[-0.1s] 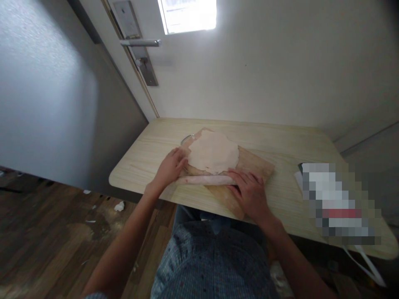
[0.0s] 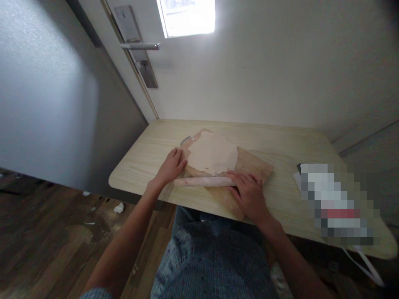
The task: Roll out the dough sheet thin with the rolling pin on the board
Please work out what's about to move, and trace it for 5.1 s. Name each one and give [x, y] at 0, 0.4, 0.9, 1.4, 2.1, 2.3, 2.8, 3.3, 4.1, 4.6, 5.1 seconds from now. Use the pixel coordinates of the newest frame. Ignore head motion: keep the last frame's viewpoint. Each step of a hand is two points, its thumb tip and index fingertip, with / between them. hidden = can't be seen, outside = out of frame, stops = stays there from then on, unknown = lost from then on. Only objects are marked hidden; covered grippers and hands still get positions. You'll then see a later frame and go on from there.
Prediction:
wooden rolling pin: [215, 181] [221, 188] [223, 192] [222, 192] [222, 191] [221, 192] [222, 191] [223, 191] [224, 191] [221, 192] [220, 194]
pale dough sheet: [213, 154] [210, 159] [207, 162] [208, 162] [209, 161] [208, 161] [209, 161] [210, 161] [222, 151] [233, 157] [218, 168]
left hand: [185, 160]/[183, 152] [184, 175]/[178, 163] [179, 180]/[183, 170] [185, 180]/[195, 172] [189, 172]/[190, 173] [189, 168]/[186, 171] [195, 175]/[189, 178] [196, 172]/[191, 172] [212, 150]/[205, 153] [210, 146]/[208, 150] [200, 159]/[201, 162]
right hand: [228, 184]/[225, 176] [234, 189]/[231, 182] [237, 191]/[234, 184] [237, 192]/[233, 184] [237, 192]/[233, 184] [237, 192]/[233, 185] [237, 193]/[234, 185] [237, 192]/[234, 185] [239, 192]/[235, 185] [239, 191]/[238, 193] [239, 192]/[236, 187]

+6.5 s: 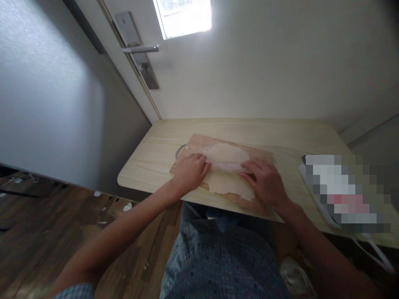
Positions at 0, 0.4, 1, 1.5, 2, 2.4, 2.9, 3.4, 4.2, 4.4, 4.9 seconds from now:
wooden rolling pin: [228, 167] [231, 163] [235, 149] [231, 150] [228, 160] [230, 152] [230, 150] stops
left hand: [210, 165]/[206, 165] [220, 157]/[218, 146] [218, 130]/[216, 134] [218, 138]/[215, 141] [216, 153]/[214, 154] [219, 142]/[217, 145] [220, 142]/[219, 143] [221, 137]/[218, 142] [221, 138]/[217, 143] [222, 141]/[219, 145] [220, 139]/[218, 142]
right hand: [242, 173]/[241, 169] [235, 166]/[235, 152] [240, 132]/[243, 128] [240, 142]/[242, 144] [234, 164]/[236, 154] [235, 149]/[240, 144] [237, 146]/[242, 150] [240, 140]/[242, 146] [238, 142]/[241, 148] [238, 145]/[241, 150] [238, 141]/[240, 146]

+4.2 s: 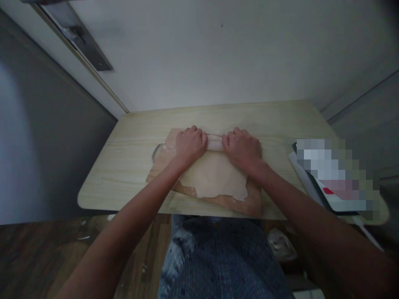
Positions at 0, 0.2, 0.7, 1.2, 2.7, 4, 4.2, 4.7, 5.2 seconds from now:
wooden rolling pin: [217, 144] [217, 145] [216, 144] [217, 139] [214, 143] [216, 132] [215, 132] [233, 140] [242, 139]
left hand: [204, 133]/[201, 138] [205, 136]/[202, 141] [204, 134]/[201, 136] [205, 121]/[199, 129] [202, 133]/[200, 139] [205, 118]/[206, 123] [203, 133]/[206, 130] [199, 143]/[196, 145] [193, 151]/[183, 153]
right hand: [224, 136]/[228, 141] [225, 140]/[229, 144] [224, 134]/[227, 139] [220, 122]/[227, 130] [220, 136]/[222, 141] [217, 120]/[222, 128] [217, 133]/[223, 135] [238, 133]/[238, 142] [246, 135]/[247, 145]

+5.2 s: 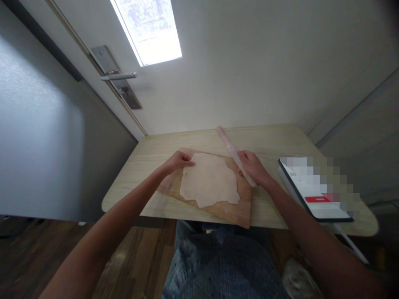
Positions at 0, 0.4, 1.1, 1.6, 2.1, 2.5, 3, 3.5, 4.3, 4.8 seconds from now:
pale dough sheet: [209, 179] [212, 187] stops
left hand: [196, 165]/[188, 167] [192, 179]/[186, 179] [194, 167]/[191, 162] [195, 164]/[196, 160] [193, 163]/[190, 149] [217, 185]/[215, 167] [218, 178]/[213, 162] [226, 177]/[226, 165] [229, 164]/[225, 165] [226, 164]/[227, 154]

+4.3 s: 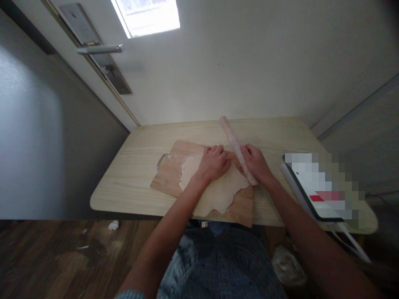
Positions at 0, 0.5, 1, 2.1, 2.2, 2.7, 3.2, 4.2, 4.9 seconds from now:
wooden rolling pin: [238, 149] [237, 150] [238, 149] [219, 166] [220, 165] [224, 154] [219, 162] [214, 147] [213, 156]
left hand: [231, 159]/[226, 160] [227, 159]/[229, 149] [223, 155]/[224, 149] [215, 181]/[210, 170] [216, 181]/[209, 167] [216, 183]/[209, 166] [213, 184]/[219, 178] [213, 182]/[218, 176] [217, 203]/[216, 185]
right hand: [241, 146]/[243, 156] [241, 146]/[243, 156] [241, 146]/[244, 156] [214, 174]/[219, 161] [214, 168]/[219, 156] [227, 142]/[228, 139] [214, 162]/[217, 153] [213, 133]/[216, 135] [203, 149]/[205, 152]

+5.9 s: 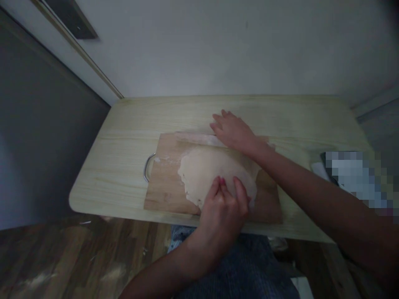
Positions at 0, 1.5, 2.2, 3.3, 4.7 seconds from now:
wooden rolling pin: [224, 142] [221, 168] [224, 152] [220, 191] [216, 178]
left hand: [246, 197]/[234, 181] [204, 154]/[201, 144] [208, 126]/[204, 127] [201, 193]/[199, 189] [212, 167]/[205, 173]
right hand: [212, 124]/[213, 117] [210, 168]/[207, 151] [221, 127]/[218, 121] [218, 202]/[217, 187] [216, 169]/[219, 172]

